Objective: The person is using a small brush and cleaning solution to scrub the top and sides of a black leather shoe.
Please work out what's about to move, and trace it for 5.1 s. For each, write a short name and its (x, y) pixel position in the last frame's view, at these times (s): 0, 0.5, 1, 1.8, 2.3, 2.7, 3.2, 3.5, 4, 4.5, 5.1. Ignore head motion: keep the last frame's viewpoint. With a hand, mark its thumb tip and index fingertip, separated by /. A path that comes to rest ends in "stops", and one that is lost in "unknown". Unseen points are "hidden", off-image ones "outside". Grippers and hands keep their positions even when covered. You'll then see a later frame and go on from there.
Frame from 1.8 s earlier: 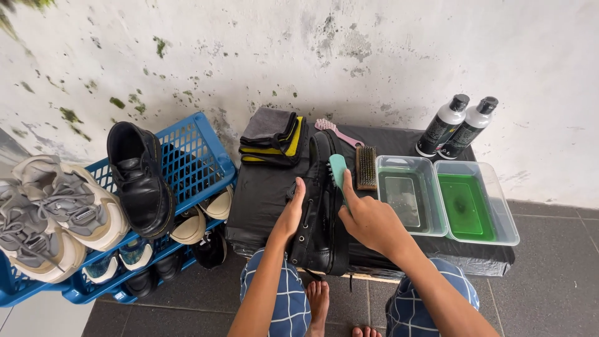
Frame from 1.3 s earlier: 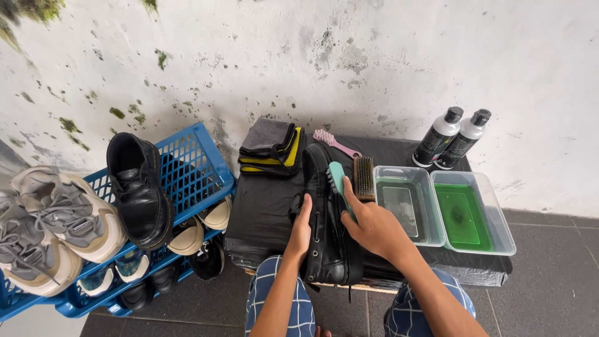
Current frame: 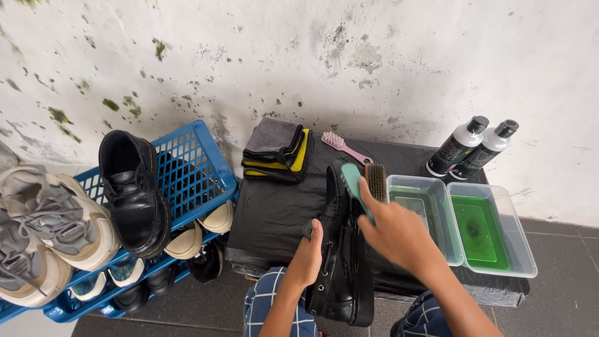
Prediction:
small teal scrub brush: (354, 183) (358, 171) (344, 210) (333, 232) (344, 214) (338, 232) (357, 211) (390, 183) (417, 212) (410, 217) (413, 207)
left hand: (316, 219)/(312, 256) (312, 217)/(322, 258) (298, 219)/(302, 219) (313, 229)/(327, 219) (315, 228)/(332, 220) (315, 231)/(327, 220) (311, 231)/(323, 223) (314, 228)/(322, 224) (302, 227)/(311, 221) stops
right hand: (364, 217)/(360, 180) (371, 197)/(365, 162) (363, 235)/(347, 204) (352, 251)/(334, 229) (361, 236)/(348, 208) (360, 252)/(342, 226) (372, 233)/(360, 204) (399, 212)/(399, 186) (423, 227)/(429, 211) (417, 229)/(420, 214) (419, 223)/(424, 208)

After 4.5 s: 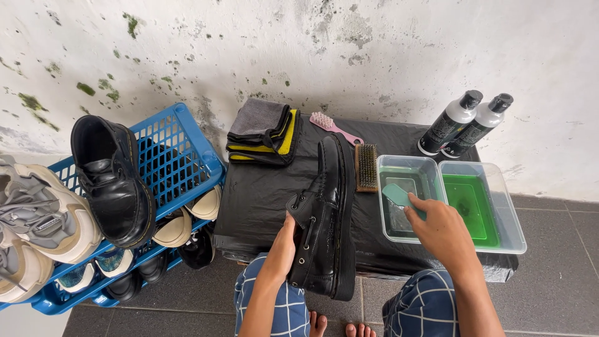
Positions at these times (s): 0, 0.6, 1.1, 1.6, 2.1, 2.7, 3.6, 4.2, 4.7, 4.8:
black leather shoe: (327, 221) (327, 221) (326, 221) (327, 219) (328, 219) (328, 219) (330, 220) (326, 211) (318, 205) (317, 205)
small teal scrub brush: (400, 198) (403, 188) (399, 193) (396, 190) (396, 190) (343, 204) (328, 207) (334, 196) (329, 195) (330, 189)
left hand: (289, 210)/(301, 205) (289, 209)/(302, 202) (287, 210)/(303, 204) (289, 211)/(300, 202) (288, 210)/(301, 204) (291, 212)/(301, 205) (307, 230)/(305, 209) (296, 214)/(296, 196) (277, 215)/(288, 202) (283, 222)/(296, 208)
right hand: (407, 209)/(410, 194) (409, 203)/(414, 188) (406, 207)/(410, 191) (403, 204)/(406, 188) (405, 205)/(407, 188) (364, 224)/(358, 199) (350, 227)/(339, 211) (353, 217)/(346, 200) (347, 221)/(339, 193) (349, 211)/(342, 185)

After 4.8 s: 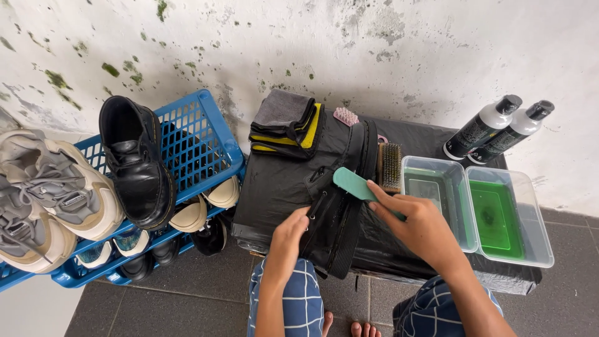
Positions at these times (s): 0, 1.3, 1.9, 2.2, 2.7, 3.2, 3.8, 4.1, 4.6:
small teal scrub brush: (356, 185) (347, 189) (335, 186) (330, 184) (347, 180) (330, 195) (347, 177) (341, 182) (349, 166)
left hand: (306, 216)/(317, 202) (327, 234)/(318, 201) stops
right hand: (373, 209)/(368, 182) (365, 216)/(361, 191) (354, 206)/(341, 182) (347, 203)/(338, 180) (364, 200)/(359, 179) (349, 215)/(341, 196) (364, 196)/(357, 179) (358, 201)/(352, 186) (363, 187)/(361, 168)

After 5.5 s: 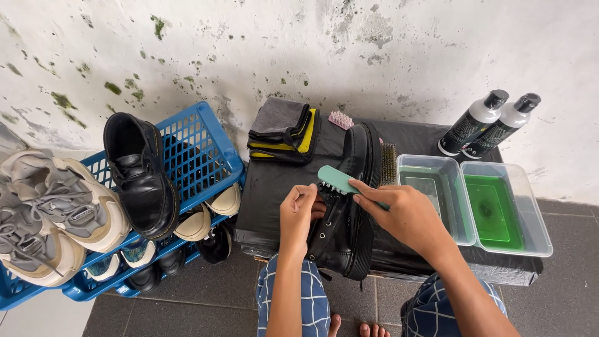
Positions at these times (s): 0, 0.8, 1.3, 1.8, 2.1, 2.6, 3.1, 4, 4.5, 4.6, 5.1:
black leather shoe: (350, 203) (349, 203) (346, 202) (349, 202) (347, 202) (347, 200) (346, 200) (340, 195) (341, 195) (343, 197) (339, 194)
small teal scrub brush: (340, 181) (344, 173) (352, 162) (345, 170) (327, 188) (338, 210) (350, 180) (328, 225) (322, 228) (324, 219) (316, 227)
left hand: (312, 186)/(318, 195) (326, 189)/(319, 181) (319, 190)/(310, 180) (320, 191)/(310, 181) (318, 190)/(310, 180) (317, 194)/(309, 185) (338, 228)/(336, 224) (260, 215)/(307, 205) (260, 220)/(311, 210) (261, 216)/(316, 205) (259, 219)/(310, 213)
right hand: (360, 194)/(353, 185) (361, 192)/(355, 182) (370, 186)/(362, 174) (363, 192)/(356, 180) (349, 205)/(340, 200) (362, 223)/(352, 215) (371, 199)/(362, 187) (350, 237)/(344, 238) (344, 244)/(339, 249) (349, 238)/(343, 241) (337, 242)/(329, 239)

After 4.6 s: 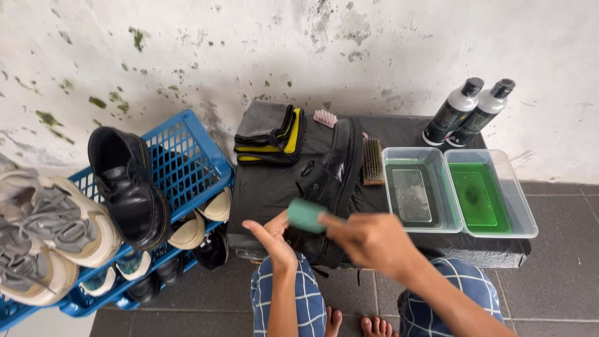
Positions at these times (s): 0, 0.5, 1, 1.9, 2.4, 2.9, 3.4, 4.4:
small teal scrub brush: (311, 216) (303, 224) (319, 188) (320, 219) (327, 261) (347, 204) (328, 218) (345, 140)
left hand: (249, 217)/(304, 203) (247, 221)/(300, 211) (249, 217)/(308, 201) (247, 220)/(309, 216) (250, 217)/(320, 207) (280, 200)/(312, 207) (276, 208)/(304, 199) (268, 212)/(303, 202)
right hand: (336, 232)/(330, 236) (325, 238)/(317, 235) (341, 204)/(328, 197) (345, 238)/(328, 224) (349, 265)/(332, 260) (366, 224)/(356, 214) (349, 236)/(331, 219) (361, 161)/(353, 143)

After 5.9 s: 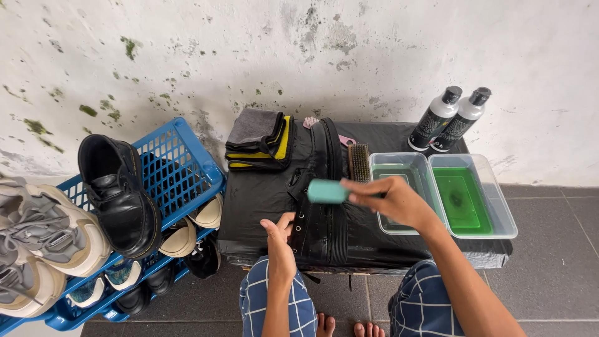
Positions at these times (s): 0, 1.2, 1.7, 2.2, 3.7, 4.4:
small teal scrub brush: (330, 192) (327, 212) (330, 246) (329, 226) (322, 174) (322, 170)
left hand: (262, 222)/(309, 216) (272, 222)/(300, 212) (295, 223)/(298, 210) (292, 215)/(281, 191) (316, 228)/(307, 204) (309, 227)/(301, 205)
right hand: (353, 201)/(342, 185) (349, 218)/(340, 212) (351, 246)/(337, 236) (350, 228)/(340, 214) (341, 179)/(343, 187) (341, 189)/(330, 183)

